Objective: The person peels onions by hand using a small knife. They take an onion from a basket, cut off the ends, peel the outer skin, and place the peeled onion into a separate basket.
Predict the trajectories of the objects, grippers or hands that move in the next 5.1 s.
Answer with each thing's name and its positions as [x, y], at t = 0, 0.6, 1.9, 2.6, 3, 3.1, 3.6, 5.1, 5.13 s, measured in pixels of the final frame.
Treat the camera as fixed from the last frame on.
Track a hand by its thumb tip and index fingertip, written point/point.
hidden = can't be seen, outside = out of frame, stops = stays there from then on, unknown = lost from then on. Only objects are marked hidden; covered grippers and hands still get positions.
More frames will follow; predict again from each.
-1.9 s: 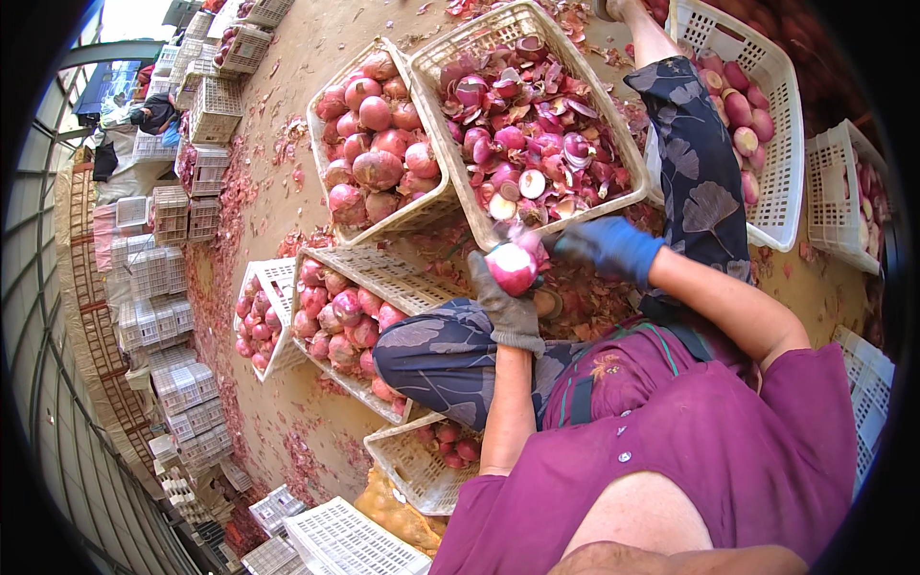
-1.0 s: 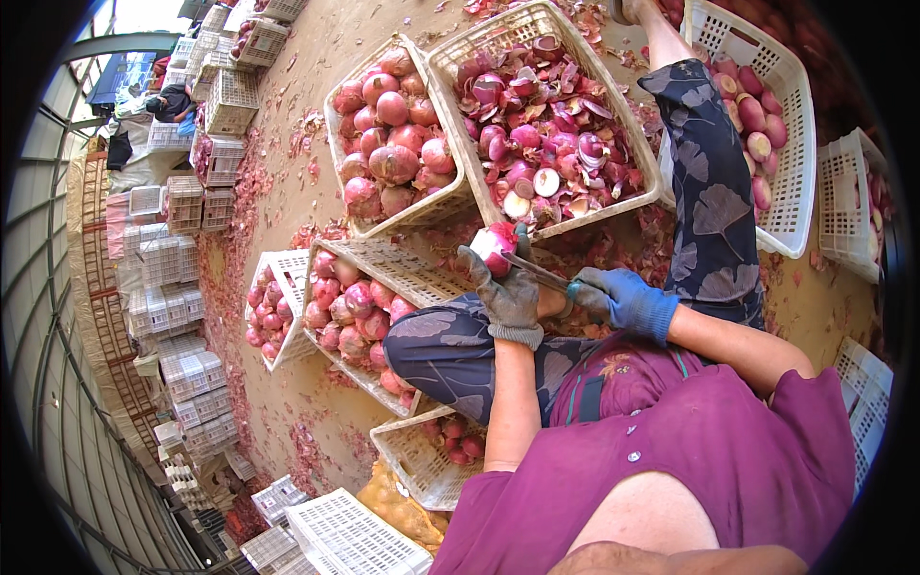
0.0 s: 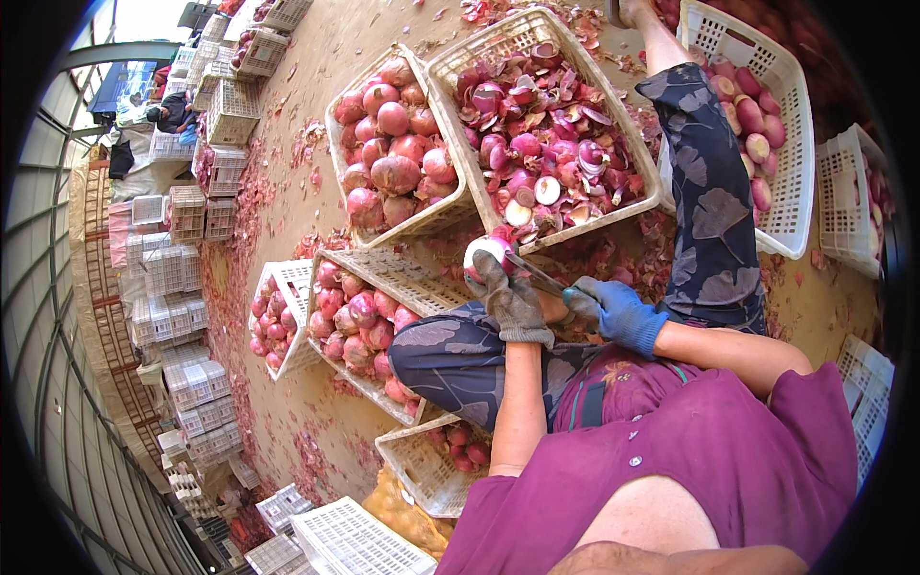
small knife: [546, 277] [553, 267] [582, 220] [528, 231] [510, 252] [508, 253] [508, 244] [535, 213] [520, 229]
red onion: [489, 257] [498, 254] [504, 258] [512, 256] [515, 251] [515, 253] [513, 252] [518, 242] [517, 242]
left hand: [509, 261]/[479, 253] [485, 263]/[492, 238] [477, 266]/[502, 239] [480, 258]/[517, 237] [486, 257]/[510, 230] [487, 256]/[506, 229] [483, 248]/[504, 229] [488, 246]/[519, 225] [487, 248]/[520, 225]
right hand: [572, 301]/[573, 296] [573, 291]/[577, 290] [590, 218]/[579, 261] [555, 244]/[530, 247] [544, 267]/[528, 236] [545, 268]/[526, 238] [546, 255]/[527, 235] [557, 232]/[543, 196] [554, 245]/[540, 206]

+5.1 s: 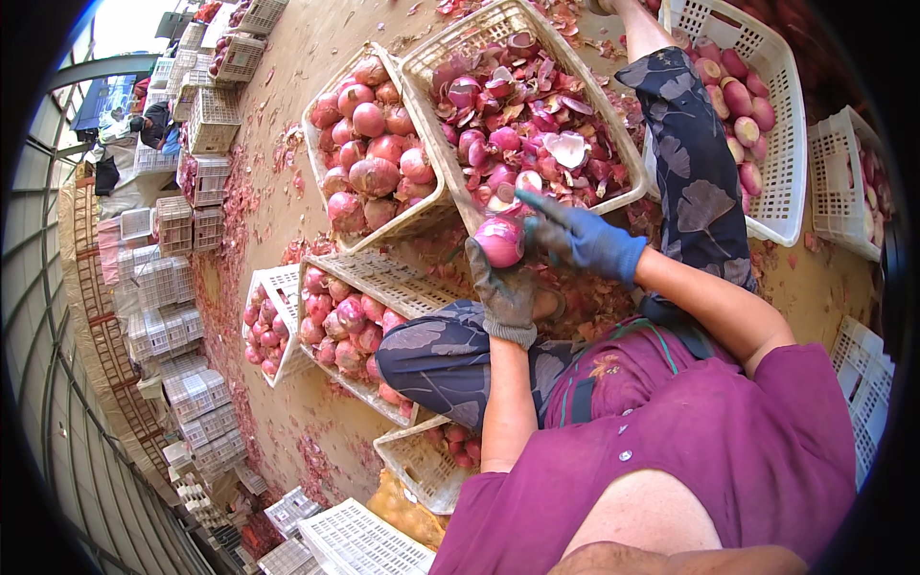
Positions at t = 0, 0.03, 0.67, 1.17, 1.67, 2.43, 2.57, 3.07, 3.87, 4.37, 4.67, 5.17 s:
small knife: [515, 213] [499, 230] [497, 235] [544, 180] [495, 234] [514, 193] [503, 197] [509, 245] [540, 202] [557, 180] [548, 173] [556, 179]
red onion: [499, 241] [499, 242] [496, 245] [484, 248] [480, 249] [481, 247] [488, 243] [490, 252] [540, 144] [751, 162] hidden hidden
red onion: hidden hidden hidden hidden hidden hidden hidden hidden hidden hidden [492, 458] [511, 445]
left hand: [468, 248]/[500, 223] [467, 250]/[501, 223] [466, 247]/[486, 225] [450, 244]/[493, 222] [453, 255]/[501, 224] [521, 245]/[496, 225] [473, 241]/[497, 221] [518, 246]/[485, 224] [538, 112]/[593, 117] [417, 202]/[441, 185] [392, 438]/[406, 437] [503, 448]/[497, 452]
right hand: [537, 231]/[522, 194] [534, 245]/[519, 204] [533, 244]/[510, 222] [548, 185]/[533, 173] [527, 253]/[512, 217] [538, 215]/[514, 197] [538, 223]/[517, 201] [545, 253]/[520, 226] [541, 201]/[525, 207] [555, 176]/[539, 201] [562, 194]/[552, 197] [593, 212]/[568, 203]

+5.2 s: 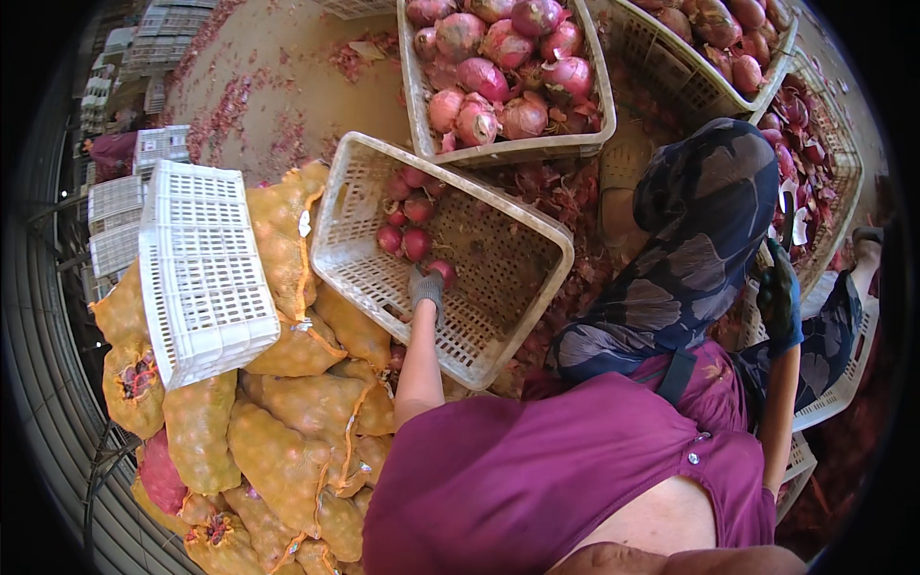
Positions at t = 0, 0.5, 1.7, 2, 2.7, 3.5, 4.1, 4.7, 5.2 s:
small knife: [786, 230] [774, 238] [773, 248] [776, 253] [779, 255] [782, 259] [754, 260] [744, 243] [744, 213]
red onion: [440, 273] hidden hidden [609, 237] [599, 241] [726, 156] [769, 231] [750, 219] [749, 214]
left hand: [434, 269]/[420, 265] [474, 202]/[462, 195] [531, 132]/[521, 126] [550, 162]/[539, 157] [608, 250]/[586, 225] [666, 101]/[692, 124] [746, 240]/[761, 176] [721, 234]/[734, 174] [719, 229]/[729, 170]
right hand: [771, 271]/[767, 243] [766, 255]/[754, 256] [766, 262]/[752, 266] [768, 272]/[757, 269] [752, 304]/[748, 290] [776, 277]/[760, 270] [748, 282]/[738, 276] [744, 276]/[731, 278] [745, 242]/[727, 249]

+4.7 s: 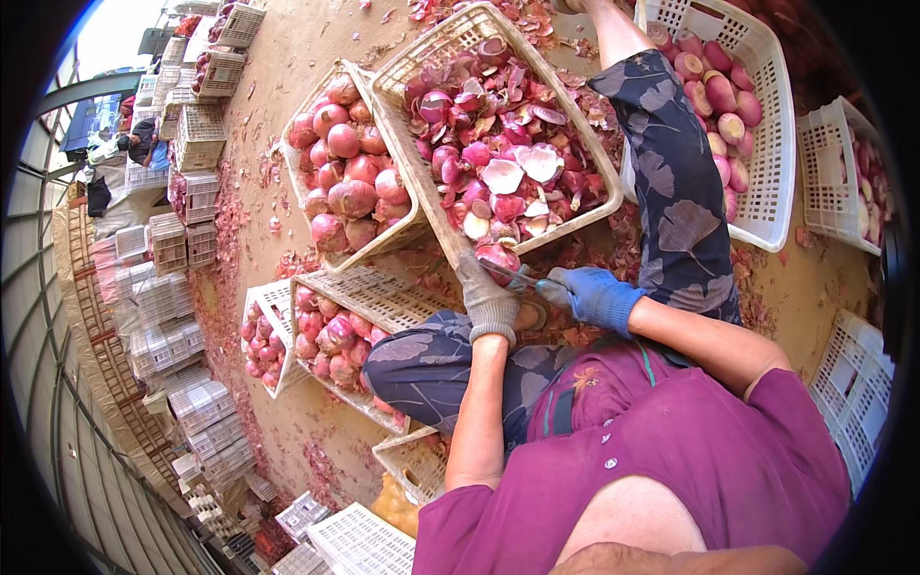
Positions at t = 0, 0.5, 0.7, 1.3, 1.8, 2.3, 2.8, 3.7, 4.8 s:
small knife: [517, 276] [499, 257] [496, 254] [515, 253] [504, 237] [486, 226] [515, 188] [522, 237] [524, 209]
red onion: [496, 264] [495, 259] [493, 257] [497, 261] [487, 264] [483, 272] [483, 264] [513, 242] [514, 227]
left hand: [524, 272]/[468, 250] [519, 272]/[468, 248] [518, 269]/[467, 246] [524, 263]/[473, 244] [521, 259]/[463, 244] [467, 266]/[477, 241] [503, 253]/[462, 243] [543, 244]/[489, 227] [518, 229]/[492, 212]
right hand: [543, 291]/[554, 290] [519, 272]/[533, 277] [510, 262]/[530, 280] [526, 256]/[544, 282] [521, 240]/[523, 270] [518, 230]/[517, 260] [525, 197]/[523, 217] [550, 244]/[555, 262] [535, 211]/[544, 229]

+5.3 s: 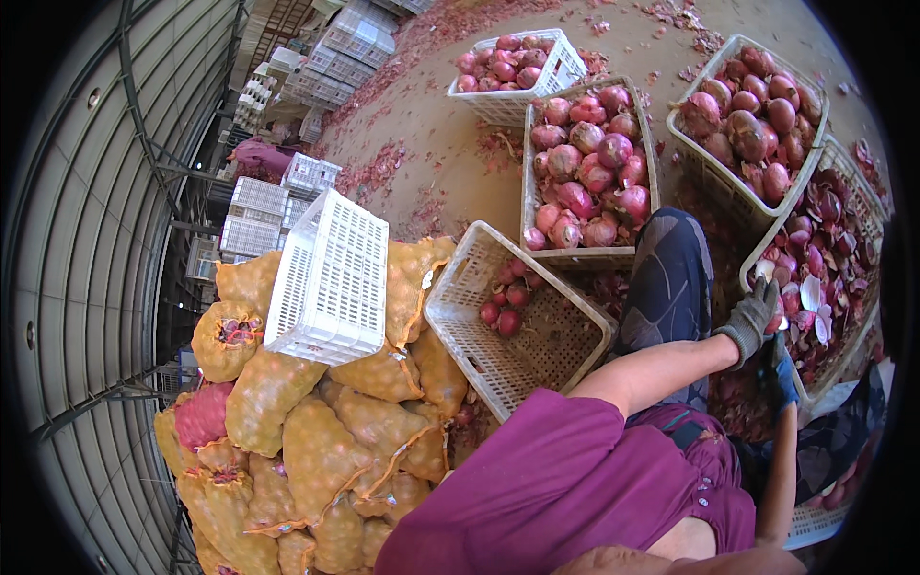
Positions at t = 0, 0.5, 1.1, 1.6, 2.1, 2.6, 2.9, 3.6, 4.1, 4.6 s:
small knife: [779, 331] [775, 345] [809, 278] [782, 276] [796, 290] [816, 246] [796, 257] [838, 289] [824, 243] [870, 254]
red onion: [769, 309] [778, 279] [771, 248] [761, 243] [769, 245] [794, 251] [780, 264] [785, 267] [790, 279] [780, 274]
left hand: [759, 321]/[770, 281] [791, 300]/[771, 255] [765, 240]/[774, 240] [754, 233]/[768, 242] [771, 268]/[776, 244] [778, 235]/[800, 236] [777, 242]/[787, 248] [774, 239]/[792, 257] [782, 258]/[800, 273] [770, 239]/[793, 277]
right hand: [771, 349]/[769, 332] [776, 349]/[756, 364] [821, 313]/[781, 326] [789, 308]/[759, 312] [798, 297]/[780, 287] [800, 310]/[814, 281] [801, 308]/[792, 291] [843, 307]/[824, 306] [831, 314]/[830, 277] [875, 278]/[851, 284]

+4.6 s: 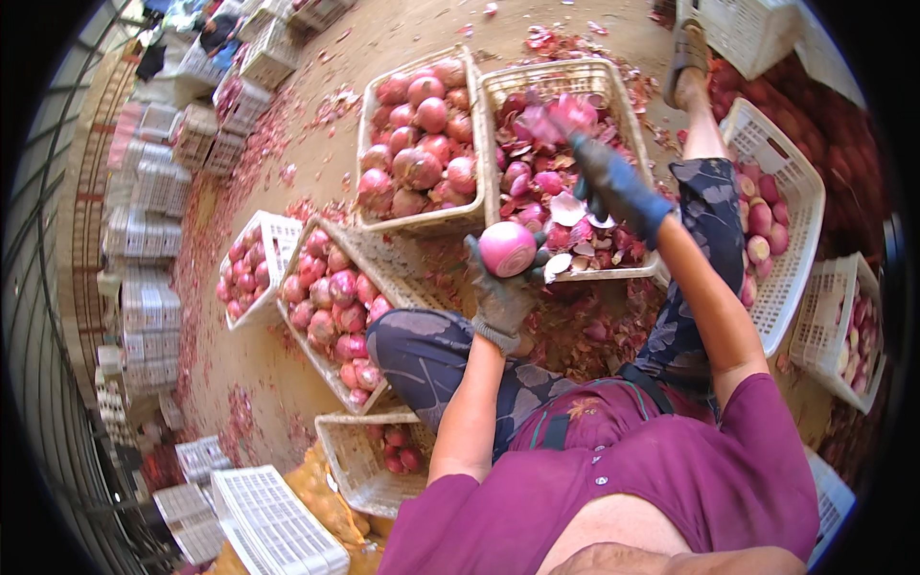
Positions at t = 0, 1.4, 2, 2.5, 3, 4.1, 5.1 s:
small knife: [561, 128] [606, 243] [606, 253] [606, 261] [602, 243] [568, 310] [558, 309]
small red onion with dry stem: hidden [407, 462] [417, 452] [443, 442] [410, 447] [550, 300] [552, 313]
left hand: [469, 242]/[524, 232] [408, 467]/[411, 468] [425, 450]/[404, 454] [450, 432]/[434, 446] [390, 456]/[406, 432] [524, 277]/[530, 279] [524, 291]/[540, 293]
right hand: [582, 137]/[572, 170] [616, 266]/[607, 265] [617, 271]/[616, 262] [617, 266]/[617, 264] [620, 272]/[608, 256] [590, 332]/[586, 341] [575, 322]/[576, 331]

